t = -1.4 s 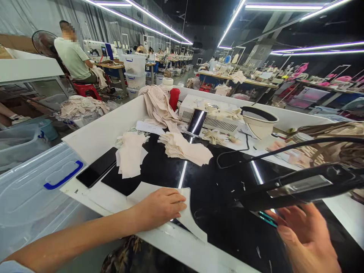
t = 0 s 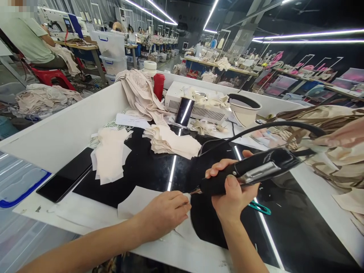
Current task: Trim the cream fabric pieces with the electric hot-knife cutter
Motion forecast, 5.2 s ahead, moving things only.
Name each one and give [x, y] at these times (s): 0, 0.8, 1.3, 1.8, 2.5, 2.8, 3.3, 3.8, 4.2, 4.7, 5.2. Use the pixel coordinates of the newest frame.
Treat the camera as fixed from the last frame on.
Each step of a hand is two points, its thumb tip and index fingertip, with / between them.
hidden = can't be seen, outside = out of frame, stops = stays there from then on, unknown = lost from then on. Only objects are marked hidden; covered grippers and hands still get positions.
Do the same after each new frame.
black electric hot-knife cutter: [246, 171] [238, 171] [239, 170] [240, 169] [236, 171] [239, 170] [239, 172] [238, 172] [272, 201] [268, 201] [267, 201]
cream fabric piece: [156, 211] [153, 209] [154, 210] [153, 209] [153, 209] [153, 209] [153, 210] [153, 209] [150, 198] [149, 196] [149, 195]
left hand: [190, 212]/[191, 210] [186, 214]/[191, 207] [186, 214]/[190, 207] [185, 213]/[190, 206] [186, 212]/[191, 206] [186, 212]/[191, 206] [187, 213]/[191, 206] [184, 210]/[189, 204] [176, 201]/[182, 195] [189, 227]/[193, 219] [188, 226]/[191, 216]
right hand: [224, 170]/[244, 153] [219, 172]/[240, 155] [217, 171]/[239, 154] [221, 170]/[242, 153] [216, 170]/[238, 154] [217, 171]/[239, 154] [215, 173]/[234, 159] [216, 172]/[239, 156] [242, 199]/[263, 175] [245, 205]/[264, 180] [241, 204]/[262, 180]

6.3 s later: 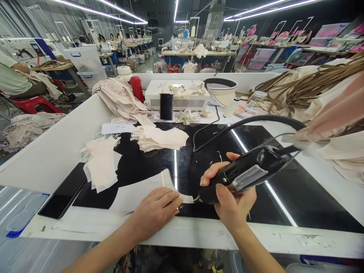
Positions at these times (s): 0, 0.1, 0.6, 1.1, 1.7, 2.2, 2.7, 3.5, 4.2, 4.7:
black electric hot-knife cutter: [242, 174] [242, 175] [245, 171] [223, 165] [238, 169] [237, 173] [241, 176] [238, 164] [220, 155] [210, 154]
cream fabric piece: [146, 193] [147, 193] [148, 193] [149, 192] [148, 193] [149, 193] [149, 193] [156, 192] [156, 206] [154, 206]
left hand: [179, 208]/[183, 201] [176, 206]/[181, 200] [175, 205]/[179, 199] [175, 205]/[179, 199] [174, 204]/[179, 199] [174, 204]/[179, 199] [174, 204]/[179, 199] [160, 201]/[166, 196] [171, 203]/[184, 188] [170, 202]/[175, 191]
right hand: [213, 181]/[229, 157] [213, 181]/[229, 157] [215, 177]/[229, 153] [199, 170]/[213, 150] [209, 173]/[223, 152] [208, 177]/[222, 155] [210, 180]/[224, 156] [212, 168]/[227, 148] [195, 162]/[208, 148] [187, 162]/[199, 148]

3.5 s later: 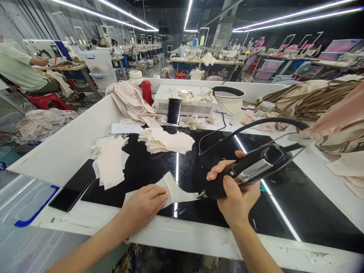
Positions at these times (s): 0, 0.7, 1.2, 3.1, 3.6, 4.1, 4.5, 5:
black electric hot-knife cutter: [248, 171] [230, 160] [220, 159] hidden [231, 163] [230, 179] [235, 183] [215, 156]
cream fabric piece: [161, 193] [161, 207] [158, 207] hidden [157, 205] [161, 203] [159, 204] [157, 203]
left hand: [166, 202]/[170, 198] [175, 205]/[189, 191] [175, 204]/[180, 193] unknown
right hand: [221, 173]/[237, 155] [205, 166]/[218, 153] [197, 165]/[209, 152] unknown

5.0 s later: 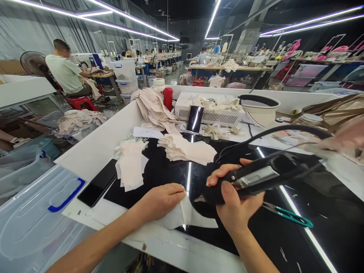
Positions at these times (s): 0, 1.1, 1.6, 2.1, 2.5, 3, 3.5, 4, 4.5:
black electric hot-knife cutter: [255, 177] [238, 170] [234, 173] [243, 177] [237, 176] [242, 182] [268, 194] [272, 204] [254, 195]
cream fabric piece: [175, 215] [175, 215] [174, 215] [177, 214] [175, 214] [176, 214] [174, 209] [170, 207] [169, 207]
left hand: [182, 199]/[188, 196] [182, 200]/[187, 198] [181, 199]/[187, 199] [186, 206]/[188, 205] [182, 208]/[189, 207] [181, 209]/[188, 209] [187, 214]/[193, 212] [191, 221]/[196, 219] [187, 220]/[197, 220]
right hand: [220, 177]/[241, 163] [208, 169]/[227, 157] [207, 171]/[226, 161] [217, 178]/[235, 166] [209, 178]/[229, 167] [214, 182]/[232, 169] [234, 195]/[254, 178] [240, 204]/[264, 187] [230, 193]/[246, 181]

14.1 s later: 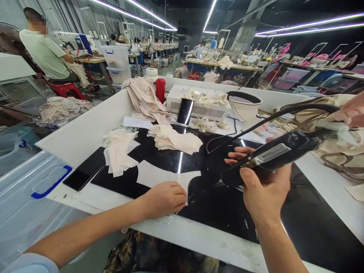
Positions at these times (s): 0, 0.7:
black electric hot-knife cutter: [270, 158] [242, 182]
right hand: [237, 164]/[263, 145] [216, 188]/[237, 162]

